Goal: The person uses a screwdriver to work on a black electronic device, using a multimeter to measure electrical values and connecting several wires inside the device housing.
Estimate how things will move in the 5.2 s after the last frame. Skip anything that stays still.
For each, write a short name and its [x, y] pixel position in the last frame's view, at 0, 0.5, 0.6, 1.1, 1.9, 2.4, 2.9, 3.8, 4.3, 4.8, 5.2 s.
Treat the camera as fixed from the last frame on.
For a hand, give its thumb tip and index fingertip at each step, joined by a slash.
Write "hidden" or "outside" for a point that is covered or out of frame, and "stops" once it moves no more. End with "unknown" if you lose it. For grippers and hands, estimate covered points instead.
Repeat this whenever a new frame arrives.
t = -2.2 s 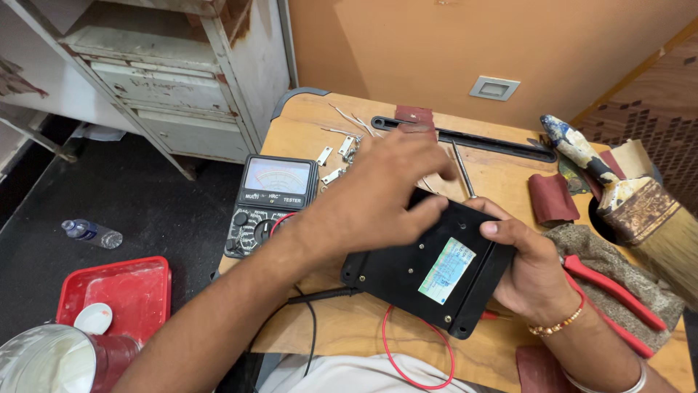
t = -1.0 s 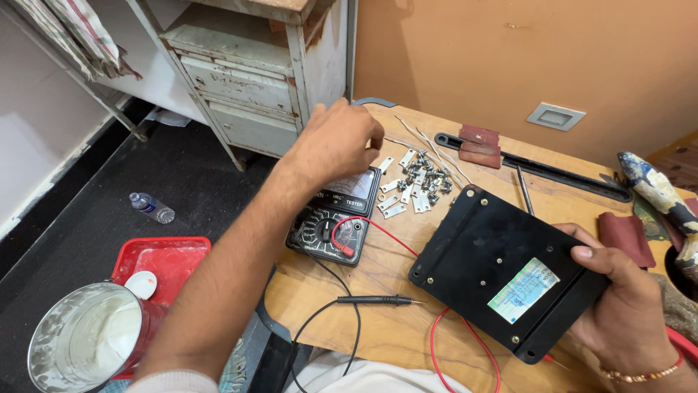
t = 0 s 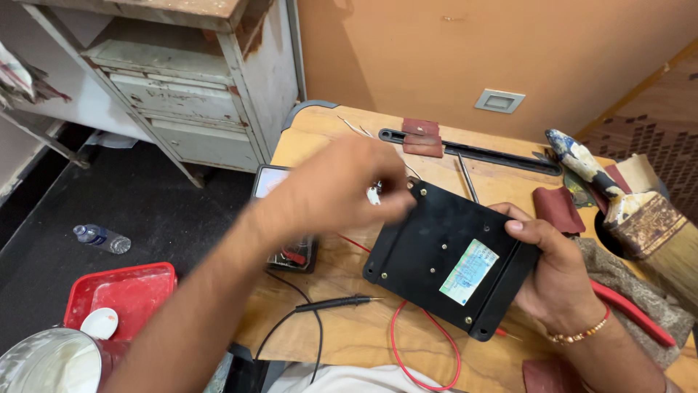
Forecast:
left hand: [401, 202]/[390, 193] [466, 254]/[453, 247] [471, 254]/[458, 243] [483, 250]/[477, 237] [470, 242]/[481, 225] [482, 237]/[482, 214] [482, 249]/[477, 233] [486, 252]/[481, 234] [477, 254]/[491, 237] [482, 248]/[482, 230] [490, 248]/[484, 231]
right hand: [515, 223]/[487, 219] [516, 224]/[488, 219] [515, 225]/[487, 221] [516, 230]/[488, 219] [514, 243]/[485, 223] [513, 243]/[486, 224] [512, 237]/[477, 225] [514, 247]/[497, 221] [509, 253]/[495, 221] [519, 239]/[502, 220] [520, 236]/[501, 215]

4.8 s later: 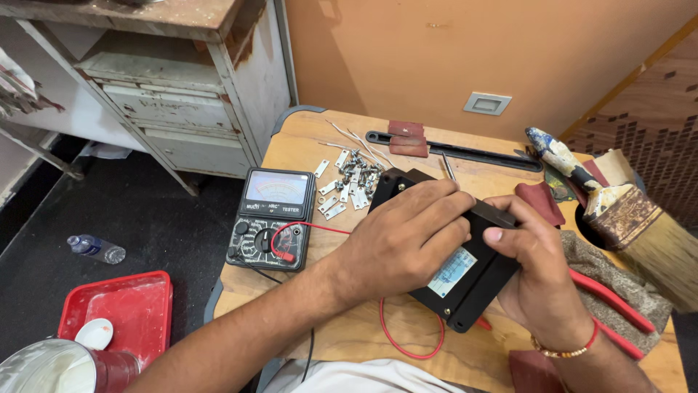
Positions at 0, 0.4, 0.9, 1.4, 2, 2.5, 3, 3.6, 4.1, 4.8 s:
black electronic device housing: [442, 248] [440, 248] [441, 250] [442, 251] [441, 252] [439, 264] [443, 259] [441, 255] [414, 218] [397, 145]
amber-handled screwdriver: [452, 175] [452, 175] [452, 175] [452, 175] [452, 175] [452, 175] [452, 175] [452, 175] [452, 175] [532, 150]
left hand: [459, 242]/[457, 225] [467, 241]/[460, 225] [466, 244]/[463, 229] [446, 244]/[473, 232] [462, 246]/[467, 234] [463, 252]/[477, 244] [471, 242]/[503, 210] [423, 244]/[438, 208] [380, 217]/[396, 186] [385, 160]/[384, 139]
right hand: [497, 234]/[481, 217] [498, 231]/[480, 211] [498, 234]/[481, 218] [498, 232]/[481, 216] [502, 232]/[481, 214] [514, 236]/[476, 206] [519, 231]/[476, 200] [469, 196]/[444, 180] [494, 171]/[513, 177] [561, 191]/[572, 179]

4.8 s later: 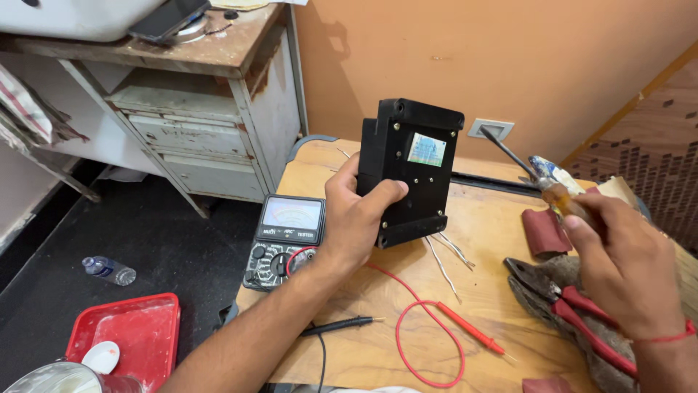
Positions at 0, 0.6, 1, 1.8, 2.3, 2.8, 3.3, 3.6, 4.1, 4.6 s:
black electronic device housing: [412, 172] [417, 183] [430, 198] [433, 206] [427, 192] [415, 170] [416, 169] [404, 161] [400, 159] [401, 152]
amber-handled screwdriver: [543, 183] [511, 231] [509, 233] [513, 239] [533, 243] [535, 241] [505, 242] [514, 220] [491, 229] [485, 231]
left hand: [401, 186]/[399, 166] [411, 201]/[405, 177] [399, 207]/[409, 184] [412, 219]/[421, 196] [423, 216]/[418, 194] [418, 203]/[410, 174] [408, 205]/[418, 170] [400, 194]/[400, 158] [396, 191]/[392, 160] [398, 187]/[391, 165]
right hand: [571, 217]/[581, 206] [537, 254]/[552, 232] [536, 260]/[548, 242] [543, 269]/[557, 247] [561, 275]/[584, 250] [564, 268]/[577, 248] [521, 273]/[522, 248] [527, 240]/[547, 221] [519, 237]/[519, 233] [499, 260]/[506, 250]

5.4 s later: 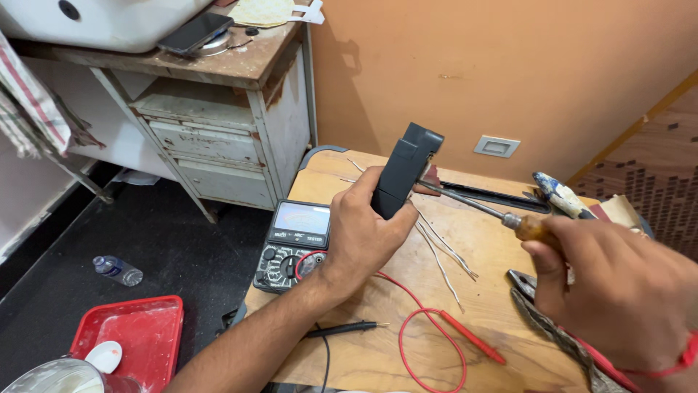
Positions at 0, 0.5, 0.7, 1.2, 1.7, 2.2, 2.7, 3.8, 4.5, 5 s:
black electronic device housing: [407, 172] [415, 175] [415, 173] [428, 197] [440, 213] [437, 209] [432, 205] [419, 192] stops
amber-handled screwdriver: [508, 221] [518, 224] [513, 227] [524, 240] [523, 247] [526, 245] [527, 247] [516, 252] [518, 253] [528, 250]
left hand: [406, 203]/[397, 181] [411, 207]/[405, 182] [411, 206]/[400, 183] [424, 216]/[417, 194] [424, 221]/[426, 202] [427, 220]/[420, 201] [427, 221]/[419, 199] [421, 220]/[408, 199] [422, 224]/[404, 200] [421, 226]/[406, 201]
right hand: [535, 246]/[554, 241] [533, 251]/[554, 230] [536, 243]/[554, 229] [541, 260]/[560, 242] [538, 269]/[569, 248] [544, 270]/[572, 248] [545, 272]/[574, 249] [537, 274]/[560, 252] [533, 274]/[554, 247] [538, 266]/[567, 247]

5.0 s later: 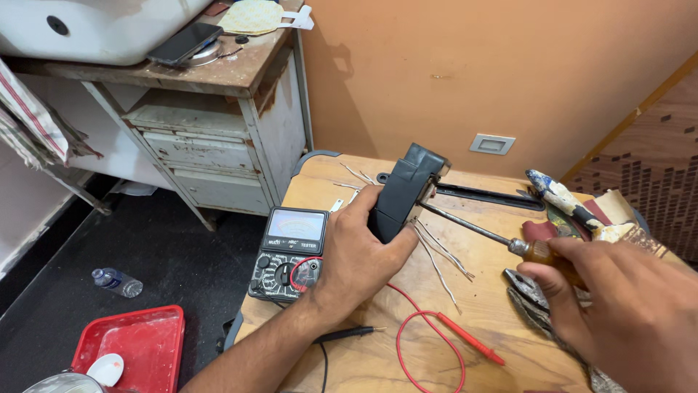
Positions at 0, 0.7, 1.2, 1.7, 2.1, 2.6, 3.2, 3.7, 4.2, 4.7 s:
black electronic device housing: [408, 194] [405, 200] [427, 201] [416, 282] [391, 282] [418, 267] [409, 273] [401, 276] [414, 279] [462, 227]
amber-handled screwdriver: [515, 246] [506, 254] [530, 262] [474, 230] [444, 228] [490, 209] [440, 219] [431, 223] [484, 208] [570, 197]
bunch of white wires: [430, 240] [430, 240] [430, 240] [430, 240] [427, 201] [451, 207] [415, 201] [420, 197] [466, 185] [553, 187]
left hand: [409, 225]/[394, 201] [405, 232]/[389, 216] [418, 236]/[408, 192] [376, 318]/[409, 288] [366, 320]/[392, 296] [405, 299]/[425, 282] [397, 305]/[414, 287] [391, 306]/[408, 288] [403, 308]/[420, 289] [461, 267]/[481, 248]
right hand: [525, 261]/[553, 241] [525, 274]/[539, 258] [543, 279]/[546, 259] [492, 257]/[485, 238] [461, 244]/[473, 242] [492, 231]/[505, 240] [457, 237]/[462, 227] [453, 242]/[462, 235] [491, 232]/[493, 231] [567, 227]/[565, 234]

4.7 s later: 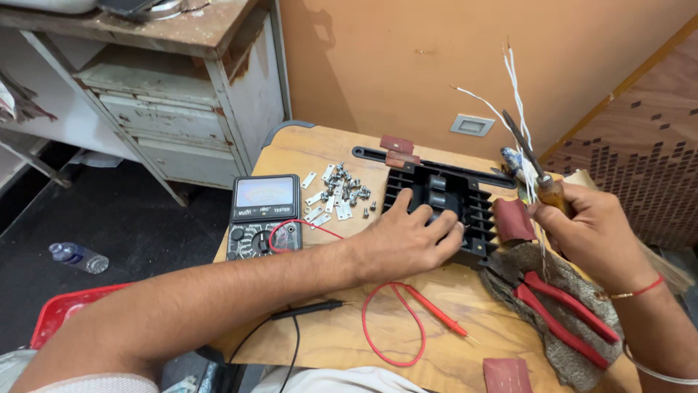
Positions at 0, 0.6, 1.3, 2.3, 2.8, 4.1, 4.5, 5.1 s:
amber-handled screwdriver: [543, 179] [535, 194] [534, 201] [527, 206] [533, 224] [533, 224] [533, 224] hidden
bunch of white wires: [527, 158] [519, 189] [510, 192] [286, 138] [207, 117] [445, 185] [450, 186] [434, 205]
red multimeter probe with lead: [436, 311] [436, 311] [436, 311] [436, 311] [407, 305] [542, 270] [519, 263] [503, 251]
left hand: [436, 246]/[456, 227] [421, 242]/[441, 226] [435, 209]/[434, 172] [296, 130]/[320, 125] [211, 98]/[242, 97] [426, 176]/[425, 170] [418, 169]/[414, 169] [404, 215]/[402, 208]
right hand: [538, 208]/[536, 215] [528, 227]/[528, 236] [525, 234]/[522, 242] [526, 224]/[543, 225] [455, 336]/[460, 307] [587, 238]/[563, 254] [561, 238]/[539, 240] [537, 218]/[508, 212]

